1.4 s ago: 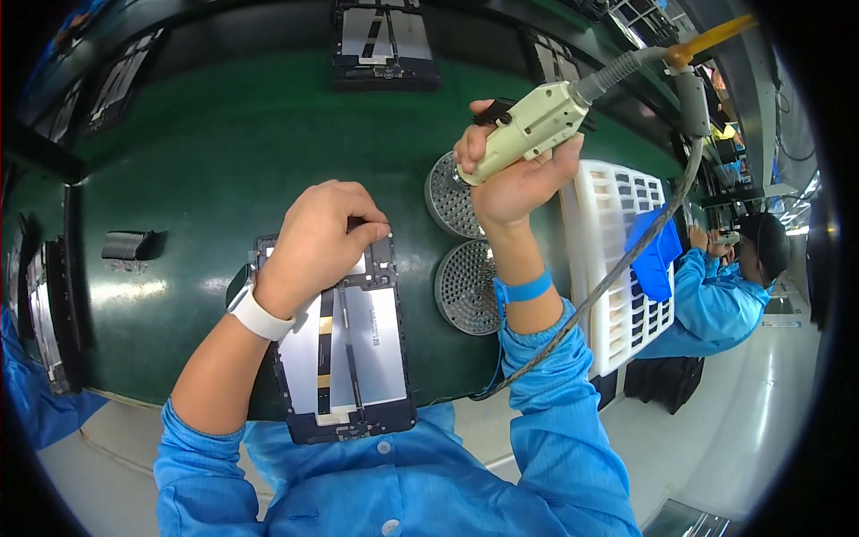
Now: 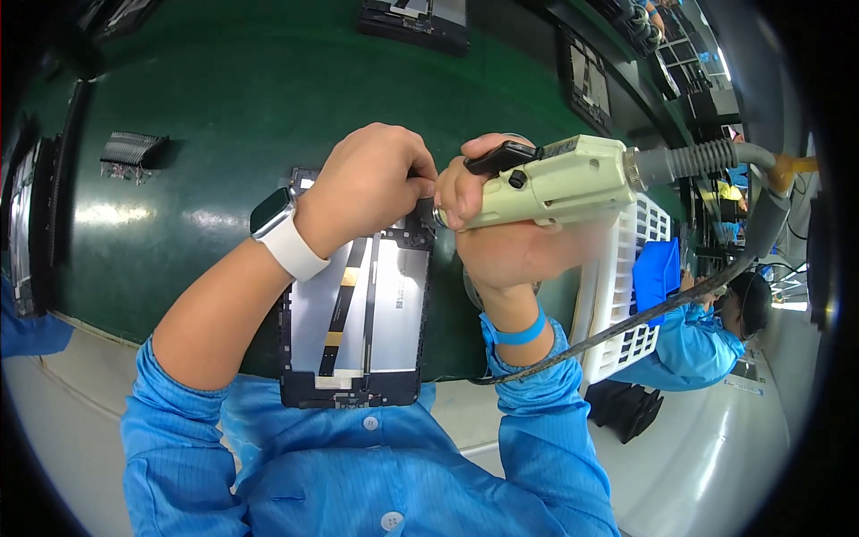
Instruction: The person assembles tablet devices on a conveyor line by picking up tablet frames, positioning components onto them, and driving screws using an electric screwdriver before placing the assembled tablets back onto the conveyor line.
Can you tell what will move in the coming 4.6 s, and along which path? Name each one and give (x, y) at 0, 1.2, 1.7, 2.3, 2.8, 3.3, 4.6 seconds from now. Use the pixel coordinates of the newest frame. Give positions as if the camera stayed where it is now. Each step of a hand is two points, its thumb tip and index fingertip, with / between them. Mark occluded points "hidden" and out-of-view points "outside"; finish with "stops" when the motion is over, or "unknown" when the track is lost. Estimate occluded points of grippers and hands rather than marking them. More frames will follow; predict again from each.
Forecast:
pale green electric screwdriver: (544, 183) (624, 220) (611, 172) (635, 201) (623, 237) (611, 270) (638, 232)
black tablet frame with silver panel: (357, 293) outside outside stops
black tablet frame with silver panel: (118, 13) (118, 13) (185, 7) (262, 15) (385, 209) (385, 209) (372, 205)
left hand: (423, 185)/(425, 183) (252, 27)/(269, 8) unknown
right hand: (631, 228)/(476, 147) (666, 262)/(601, 173) (644, 217)/(569, 137) (676, 246)/(609, 161) (665, 269)/(590, 196) (655, 304)/(585, 226) (684, 266)/(612, 174)

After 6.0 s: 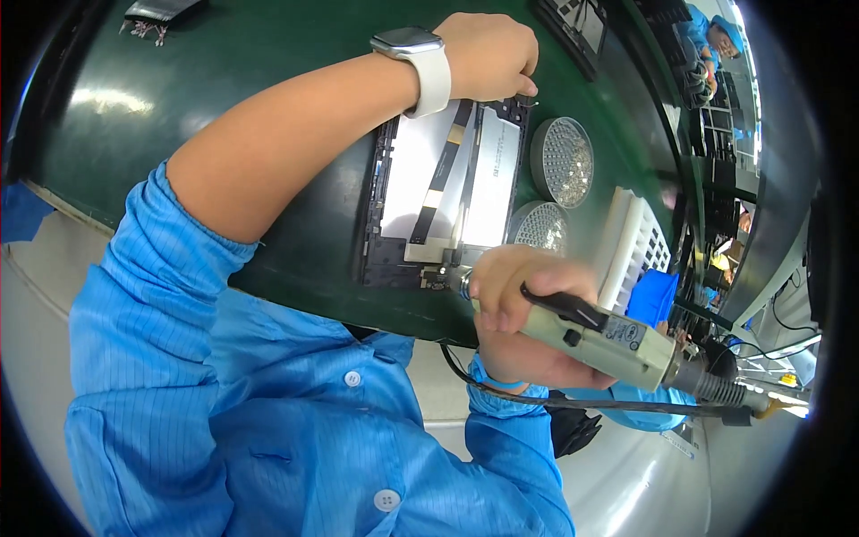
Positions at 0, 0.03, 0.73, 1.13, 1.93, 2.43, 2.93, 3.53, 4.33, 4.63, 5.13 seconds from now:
pale green electric screwdriver: (591, 336) (593, 336) (677, 182) (654, 164) (638, 163) (622, 149) (681, 179) (645, 153) (631, 176) (620, 171) (616, 128)
black tablet frame with silver panel: (447, 175) (449, 174) (396, 216) (401, 210) (405, 214) (407, 211) (417, 217) (414, 215) (410, 211) (407, 210) (534, 229)
left hand: (527, 86)/(513, 73) (528, 87)/(515, 74) (488, 135)/(483, 121) (486, 132)/(480, 124) stops
right hand: (602, 369)/(545, 276) (570, 353)/(538, 281) (704, 239)/(680, 148) (687, 205)/(637, 127) (684, 212)/(611, 98) (676, 200)/(597, 96) (707, 228)/(652, 118) (685, 198)/(620, 110) (681, 254)/(592, 105) (668, 233)/(590, 105) (665, 202)/(569, 89)

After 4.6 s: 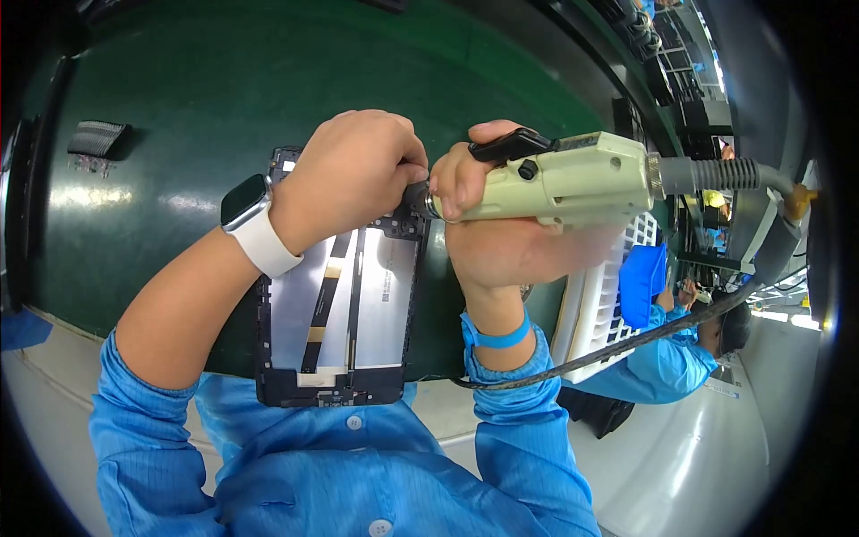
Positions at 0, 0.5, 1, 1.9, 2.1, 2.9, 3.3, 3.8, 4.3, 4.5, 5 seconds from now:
pale green electric screwdriver: (550, 181) (526, 143) (634, 265) (622, 256) (630, 262) (601, 202) (601, 201) (627, 224) (618, 228) (623, 227) (635, 233)
black tablet frame with silver panel: (341, 282) (432, 298) (327, 181) outside stops
black tablet frame with silver panel: outside outside outside outside outside (423, 208) (412, 192) (408, 189) (392, 187) (380, 184) (369, 281)
left hand: (408, 169)/(407, 168) (247, 378)/(225, 331) (153, 231)/(158, 174) unknown
right hand: (624, 230)/(499, 119) (607, 204)/(467, 113) (657, 296)/(641, 225) (652, 290)/(602, 213) (658, 296)/(613, 218) (648, 232)/(572, 162) (646, 233)/(566, 164) (658, 260)/(608, 179) (654, 260)/(603, 185) (660, 259)/(605, 185) (670, 271)/(614, 185)

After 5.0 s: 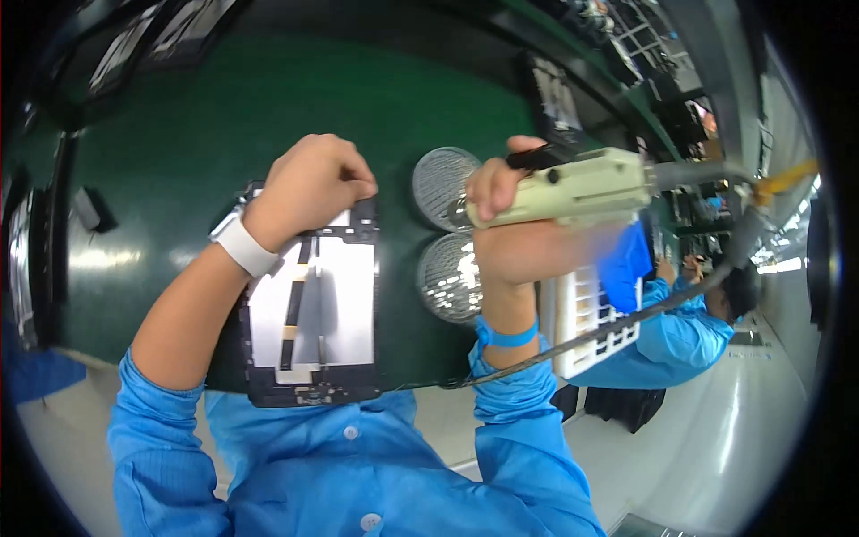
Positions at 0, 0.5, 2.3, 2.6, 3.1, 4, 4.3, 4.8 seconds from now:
pale green electric screwdriver: (564, 189) (478, 155) (523, 118) (524, 122) (526, 119) (572, 181) (554, 157) (568, 183)
left hand: (368, 186)/(368, 183) (362, 198)/(365, 197) (361, 201)/(361, 197) (362, 201)/(361, 199) (362, 201)/(361, 197) (445, 260)/(454, 260) (615, 340)/(628, 337) (619, 371)/(618, 364)
right hand: (630, 227)/(517, 140) (556, 173)/(418, 124) (576, 129)/(494, 96) (578, 132)/(492, 98) (581, 133)/(492, 98) (629, 230)/(533, 135) (592, 186)/(519, 140) (597, 196)/(554, 147)

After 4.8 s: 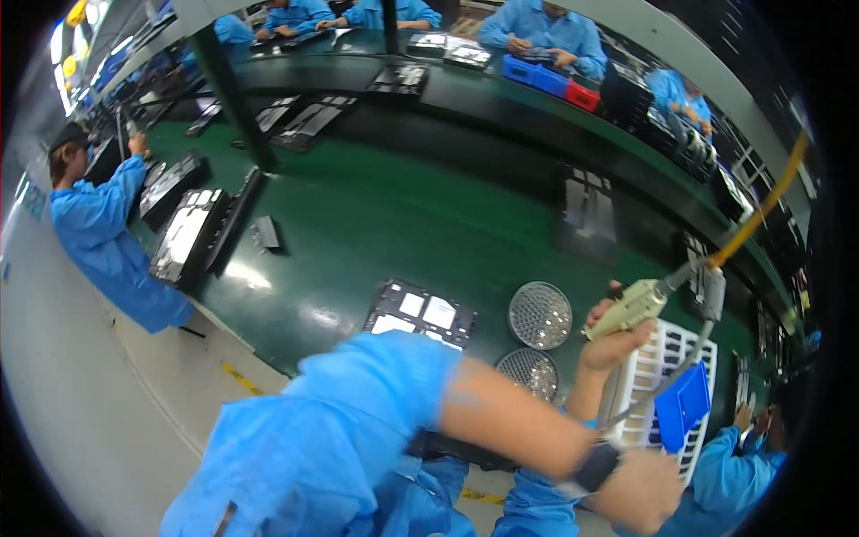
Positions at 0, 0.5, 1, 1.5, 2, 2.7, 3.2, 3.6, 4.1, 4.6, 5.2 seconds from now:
pale green electric screwdriver: (627, 310) (634, 322) (644, 329) (638, 310) (633, 302) (590, 261) (585, 260) (548, 296) (529, 291) (613, 346) (583, 393)
black tablet frame with silver panel: (409, 352) (409, 352) (409, 352) (409, 352) (409, 352) (409, 366) stops
black tablet frame with silver panel: (313, 121) (315, 119) (323, 117) (182, 210) (182, 227) (224, 225) hidden hidden hidden hidden hidden
left hand: (644, 495)/(645, 488) (313, 125)/(299, 133) (329, 124)/(329, 125) (173, 262)/(177, 248) (145, 264)/(134, 261) (435, 292)/(437, 282) stops
right hand: (648, 320)/(621, 279) (667, 336)/(628, 289) (673, 336)/(635, 290) (669, 321)/(627, 277) (665, 311)/(621, 264) (631, 272)/(566, 243) (629, 272)/(567, 240) (615, 319)/(507, 257) (598, 314)/(491, 264) (661, 387)/(588, 295) (627, 432)/(561, 356)

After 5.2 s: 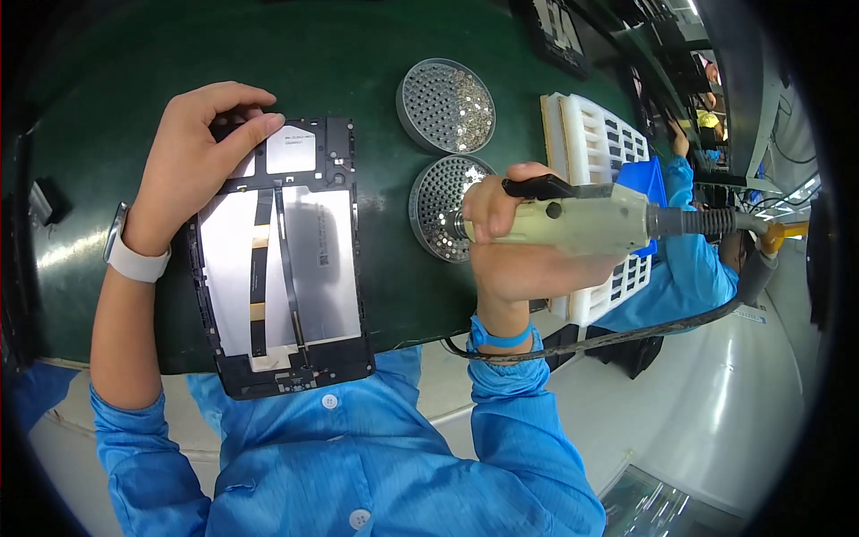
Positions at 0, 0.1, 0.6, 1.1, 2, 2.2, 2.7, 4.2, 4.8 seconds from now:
pale green electric screwdriver: (564, 219) (566, 220) (601, 148) (568, 151) (568, 159) (565, 164) (556, 165) (411, 217) (670, 180)
black tablet frame with silver panel: (279, 258) (280, 257) (277, 259) (277, 259) (277, 259) (277, 259) (277, 259) (279, 149) (247, 146)
left hand: (272, 121)/(268, 105) (271, 120)/(267, 104) (365, 223)/(361, 184) (355, 217)/(347, 204) (345, 212)/(352, 193) (347, 215)/(353, 195) (343, 222)/(343, 190) (295, 287)/(288, 217) (198, 216)/(178, 165)
right hand: (629, 264)/(518, 168) (633, 267)/(522, 167) (711, 187)/(542, 12) (707, 202)/(504, 9) (702, 205)/(510, 20) (702, 219)/(507, 26) (702, 220)/(494, 28) (623, 252)/(280, 173) (714, 221)/(636, 98)

